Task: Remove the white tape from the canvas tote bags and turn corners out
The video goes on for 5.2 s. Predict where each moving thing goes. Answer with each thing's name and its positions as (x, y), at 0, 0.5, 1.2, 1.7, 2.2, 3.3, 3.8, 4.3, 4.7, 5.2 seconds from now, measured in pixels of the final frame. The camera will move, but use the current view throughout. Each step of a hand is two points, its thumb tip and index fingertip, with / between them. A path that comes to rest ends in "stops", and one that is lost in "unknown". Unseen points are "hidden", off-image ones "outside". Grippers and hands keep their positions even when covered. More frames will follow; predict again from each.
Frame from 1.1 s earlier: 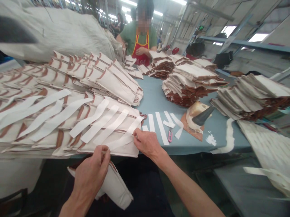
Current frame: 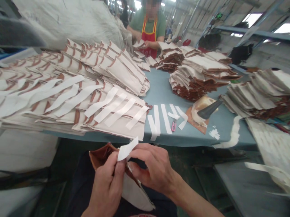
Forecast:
cream canvas bag with brown lining: (127, 181) (124, 202) (127, 214) (122, 207) (115, 208) (114, 204) (105, 204) (108, 200) (107, 197) (107, 197)
white tape strip: (127, 149) (121, 167) (115, 169) (114, 166) (116, 180) (118, 187) (119, 186) (122, 204) (116, 183) (118, 181)
left hand: (122, 158)/(127, 160) (114, 175)/(120, 167) (127, 182)/(127, 201) (123, 183)/(130, 193) (115, 180)/(112, 195) (111, 176)/(115, 193) outside (101, 193)/(113, 193) (112, 182)/(122, 181) (110, 183)/(121, 179)
right hand: (130, 160)/(128, 160) (123, 183)/(119, 163) (114, 170)/(121, 172) (108, 165)/(116, 169) (117, 173)/(119, 181) (119, 176)/(112, 177) (118, 175)/(119, 187) (123, 197)/(130, 209) (116, 179)/(122, 185) (114, 179)/(120, 183)

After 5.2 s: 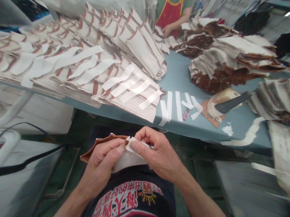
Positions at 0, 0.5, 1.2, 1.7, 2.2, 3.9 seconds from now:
cream canvas bag with brown lining: (122, 156) (125, 155) (125, 155) (123, 149) (127, 154) (131, 168)
white tape strip: (133, 145) (134, 145) (137, 146) (137, 155) (133, 158) (127, 179)
left hand: (125, 145)/(132, 147) (124, 145)/(132, 146) (126, 147)/(132, 147) (126, 149)/(133, 153) (125, 148)/(128, 157) (116, 158)/(129, 154)
right hand: (130, 142)/(134, 147) (128, 145)/(133, 148) (130, 144)/(134, 146) (130, 146)/(135, 147) (133, 144)/(131, 141) (125, 158)/(133, 158)

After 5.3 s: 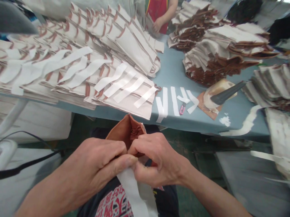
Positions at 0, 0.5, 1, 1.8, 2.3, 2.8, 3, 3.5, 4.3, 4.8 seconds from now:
cream canvas bag with brown lining: (134, 169) (144, 172) (134, 172) (125, 172) (125, 177) (132, 175) (131, 172) (133, 172) (125, 172) (125, 173)
white tape strip: (131, 190) (136, 184) (153, 199) hidden hidden hidden hidden hidden hidden hidden
left hand: (131, 154)/(115, 170) (135, 147)/(117, 166) unknown
right hand: (136, 161)/(137, 165) (137, 156)/(147, 165) (138, 189)/(144, 177) (125, 155)/(134, 154) (130, 152)/(144, 151) (127, 170)/(144, 149) (128, 157)/(142, 148) (131, 162)/(144, 150) (132, 149)/(137, 150) (135, 148)/(139, 151)

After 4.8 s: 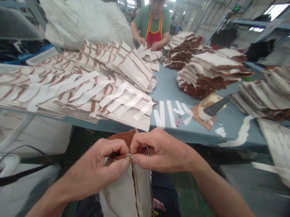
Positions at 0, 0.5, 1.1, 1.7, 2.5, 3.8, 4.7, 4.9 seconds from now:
cream canvas bag with brown lining: (126, 181) (127, 186) (130, 186) (130, 185) (128, 187) (128, 186) (131, 182) (134, 181)
left hand: (127, 157)/(117, 171) (128, 158)/(124, 170) (130, 157)/(125, 169) (129, 158)/(126, 170) (132, 166)/(121, 172) (125, 161)/(121, 174) (124, 160)/(125, 164) (127, 162)/(124, 171)
right hand: (135, 158)/(138, 161) (136, 161)/(140, 160) (136, 160)/(142, 164) (134, 161)/(143, 162) (131, 161)/(142, 162) (134, 159)/(134, 163) (132, 158)/(132, 163) (133, 160)/(134, 165)

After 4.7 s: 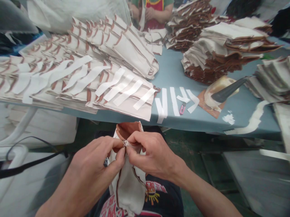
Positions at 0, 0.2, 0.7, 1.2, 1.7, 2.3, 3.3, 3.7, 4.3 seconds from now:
cream canvas bag with brown lining: (128, 172) (131, 171) (132, 169) (128, 169) (129, 169) (131, 167) (129, 165) (129, 166) (133, 163)
left hand: (121, 150)/(122, 154) (124, 152)/(121, 161) (126, 150)/(125, 158) (128, 147)/(123, 154) (123, 153)/(120, 162) (125, 153)/(126, 163) (122, 149)/(121, 158) (129, 150)/(121, 157) (129, 152)/(126, 166)
right hand: (129, 148)/(130, 153) (130, 150)/(131, 155) (133, 147)/(132, 150) (132, 147)/(133, 151) (131, 150)/(130, 156) (133, 149)/(131, 151) (129, 145)/(130, 149) (134, 148)/(132, 153) (136, 147)/(137, 155)

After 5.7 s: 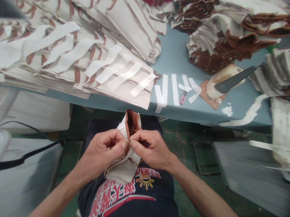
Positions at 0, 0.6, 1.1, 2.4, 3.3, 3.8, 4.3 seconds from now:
cream canvas bag with brown lining: (124, 154) (125, 154) (127, 152) (114, 158) (116, 147) (122, 151) (116, 158)
left hand: (128, 145)/(120, 152) (123, 128)/(132, 133) (132, 131)/(123, 139) unknown
right hand: (131, 142)/(131, 150) (135, 129)/(136, 140) (133, 129)/(135, 135) (127, 142)/(129, 147) (120, 112)/(143, 122) (109, 131)/(136, 139) (119, 138)/(129, 146)

